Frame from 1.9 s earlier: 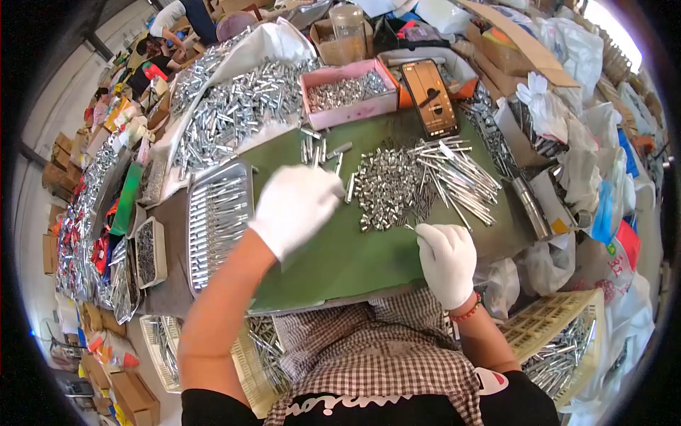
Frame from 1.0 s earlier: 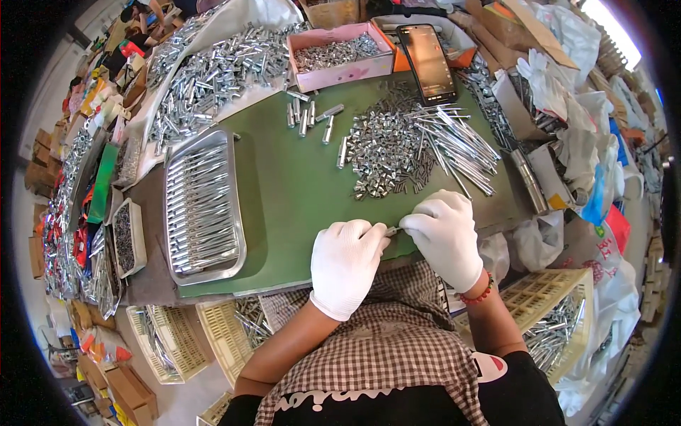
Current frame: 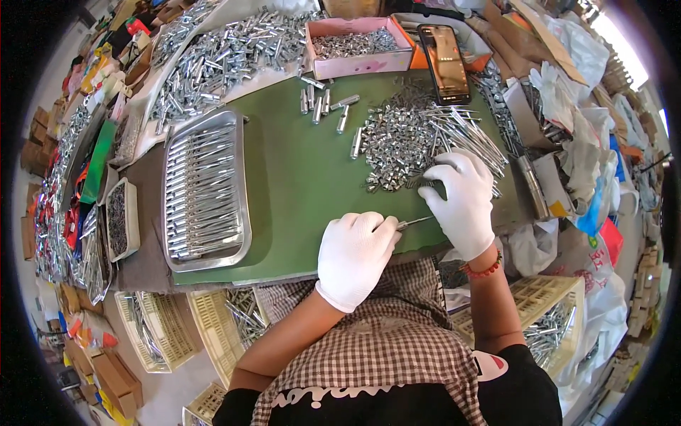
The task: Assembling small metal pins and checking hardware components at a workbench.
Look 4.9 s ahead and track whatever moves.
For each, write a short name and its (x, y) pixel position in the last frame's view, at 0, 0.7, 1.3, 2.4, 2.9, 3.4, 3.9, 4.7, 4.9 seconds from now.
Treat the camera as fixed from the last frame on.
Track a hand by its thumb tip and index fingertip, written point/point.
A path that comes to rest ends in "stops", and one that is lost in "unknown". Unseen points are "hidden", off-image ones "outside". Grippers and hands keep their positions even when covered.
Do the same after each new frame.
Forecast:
thick steel cylindrical tool: (532, 186) (532, 186) (532, 186) (532, 186) (532, 186) (531, 181) (430, 230) (529, 190) (529, 190)
thin steel pin: (419, 220) (415, 221) (407, 224) (404, 223) (418, 218) (430, 214) (437, 209) (429, 212) (429, 211)
right hand: (427, 189)/(433, 178) (425, 199)/(428, 193) (414, 223)/(416, 217) (411, 220)/(406, 215) (410, 232)/(404, 223) (526, 193)/(536, 171) (427, 261)/(439, 215) (489, 184)/(494, 183) (492, 182)/(496, 180)

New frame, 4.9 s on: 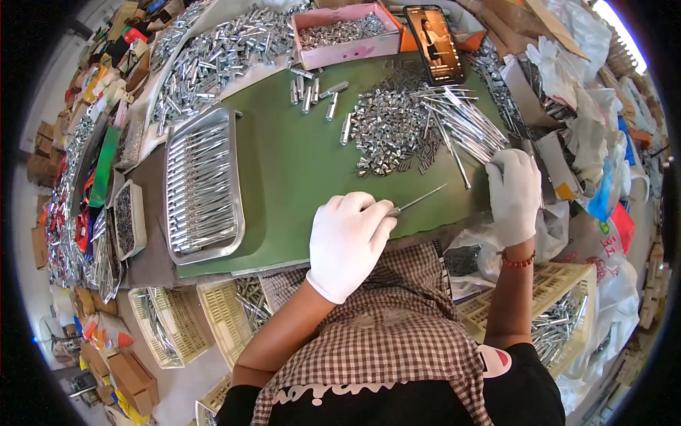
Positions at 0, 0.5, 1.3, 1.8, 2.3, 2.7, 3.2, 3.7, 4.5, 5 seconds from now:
short silver metal barrel: (394, 212) (307, 228) (195, 248) (194, 249) (194, 250) (191, 254) (187, 254) (191, 252) (190, 253) hidden
thin steel pin: (424, 197) (436, 205) (219, 239) (221, 239) (220, 241) (220, 245) (218, 245) (220, 244) (219, 245) hidden
thin steel pin: hidden (445, 172) (445, 164) (445, 165) (442, 166) (440, 167) (441, 166) (441, 168) (438, 168) (432, 165)
left hand: (385, 222)/(386, 211) (403, 225)/(398, 225) (193, 251)/(189, 243) (191, 253)/(190, 244) (192, 256)/(191, 246) (180, 257)/(180, 252) (175, 256)/(177, 251) (181, 256)/(179, 250) (183, 253)/(182, 243) (200, 229)/(200, 214)
right hand: (491, 165)/(496, 162) (463, 183)/(468, 179) (460, 177)/(463, 174) (460, 179)/(463, 174) (458, 179)/(461, 173) (457, 179)/(460, 174) (457, 181)/(461, 174) (457, 182)/(461, 175) (455, 181)/(459, 175) (449, 185)/(450, 180)

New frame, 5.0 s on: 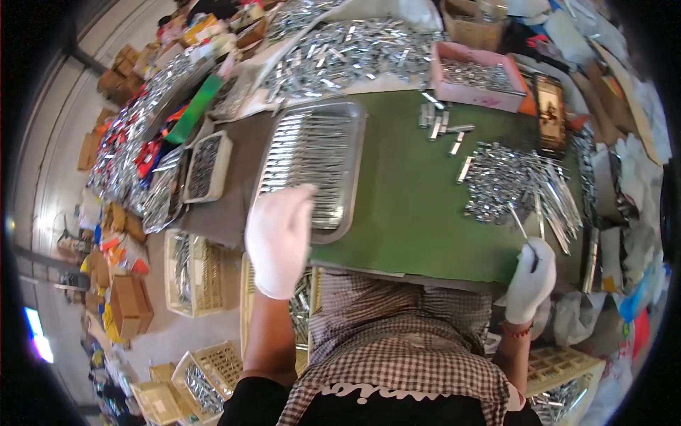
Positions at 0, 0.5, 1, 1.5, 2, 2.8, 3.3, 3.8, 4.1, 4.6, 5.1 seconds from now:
short silver metal barrel: (435, 128) (459, 187) (477, 254) stops
thin steel pin: (519, 224) (511, 230) (503, 249) (491, 257) (491, 257) (496, 258) (497, 257) (497, 257) (489, 257) (478, 258) (486, 257)
left hand: (304, 204)/(309, 190) (428, 120)/(424, 124) (466, 261)/(471, 253) (461, 266)/(463, 255) stops
right hand: (527, 247)/(529, 243) (528, 255)/(526, 243) (515, 267)/(518, 259) (510, 263)/(511, 259) (510, 253)/(510, 249) (505, 222)/(509, 217) (505, 224)/(506, 219) (506, 219)/(508, 212) (499, 258)/(496, 247) (483, 262)/(484, 260) (492, 272)/(501, 252)

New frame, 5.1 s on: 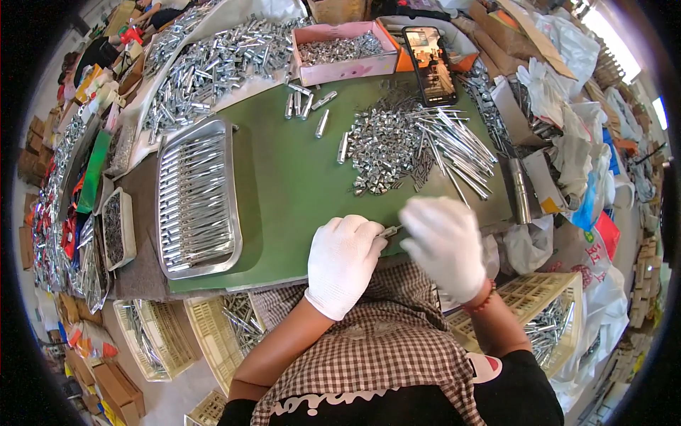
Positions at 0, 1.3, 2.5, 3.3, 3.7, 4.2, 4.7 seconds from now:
short silver metal barrel: (387, 231) (388, 230) (183, 256) (173, 260) hidden hidden hidden
thin steel pin: (399, 227) (418, 218) (215, 249) (208, 252) hidden hidden hidden
thin steel pin: hidden hidden hidden (437, 188) (438, 190) (433, 191) (451, 196)
left hand: (378, 244)/(376, 235) (377, 242)/(379, 230) (174, 255)/(175, 245) (153, 245)/(156, 234) (121, 250)/(136, 226) (195, 208)/(191, 189) (308, 121)/(309, 122)
right hand: (411, 240)/(412, 218) (499, 191)/(505, 178) (465, 182)/(467, 179) (453, 202)/(455, 198) (453, 206)/(456, 202) (448, 212)/(446, 204) (445, 229)/(446, 208)

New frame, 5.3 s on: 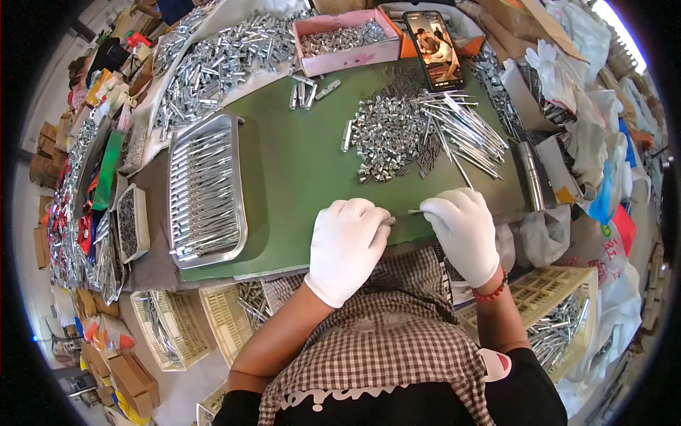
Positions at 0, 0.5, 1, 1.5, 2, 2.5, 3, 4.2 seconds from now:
thick steel cylindrical tool: (531, 176) (531, 176) (531, 176) (531, 176) (531, 176) (531, 176) (531, 170) (420, 226)
thin steel pin: (417, 211) (404, 221) (409, 218) (417, 216) (407, 219) (416, 214) (425, 209) (425, 193)
right hand: (434, 214)/(424, 206) (420, 220)/(415, 214) (421, 200)/(418, 195) (414, 177)/(415, 176) (417, 210)/(409, 204) (398, 228)/(392, 219) (528, 180)/(538, 159) (421, 251)/(429, 201)

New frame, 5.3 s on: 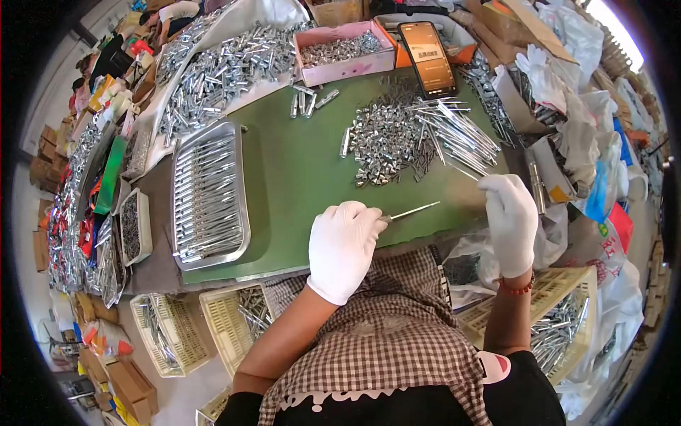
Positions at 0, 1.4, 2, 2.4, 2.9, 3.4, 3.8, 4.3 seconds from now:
short silver metal barrel: (385, 218) (195, 229) (188, 245) hidden hidden hidden hidden hidden
thin steel pin: (416, 210) (221, 221) (221, 235) hidden hidden hidden hidden hidden
thin steel pin: (466, 174) (433, 174) (430, 178) (430, 179) (431, 180) (424, 188) hidden hidden
bunch of short silver barrels: (308, 101) (308, 101) (308, 101) (308, 101) (318, 96) (320, 106) (331, 142) (324, 145)
left hand: (378, 226)/(376, 216) (193, 230)/(191, 224) (134, 247)/(152, 217) (134, 241)/(147, 218) (322, 110)/(317, 103) (325, 113)/(315, 113) (320, 137)/(316, 129) (253, 119)/(250, 118)
right hand: (491, 193)/(483, 185) (445, 203)/(441, 192) (449, 199)/(445, 190) (448, 198)/(444, 185) (438, 206)/(437, 190) (431, 213)/(431, 199) (429, 209)/(429, 197) (448, 199)/(443, 182)

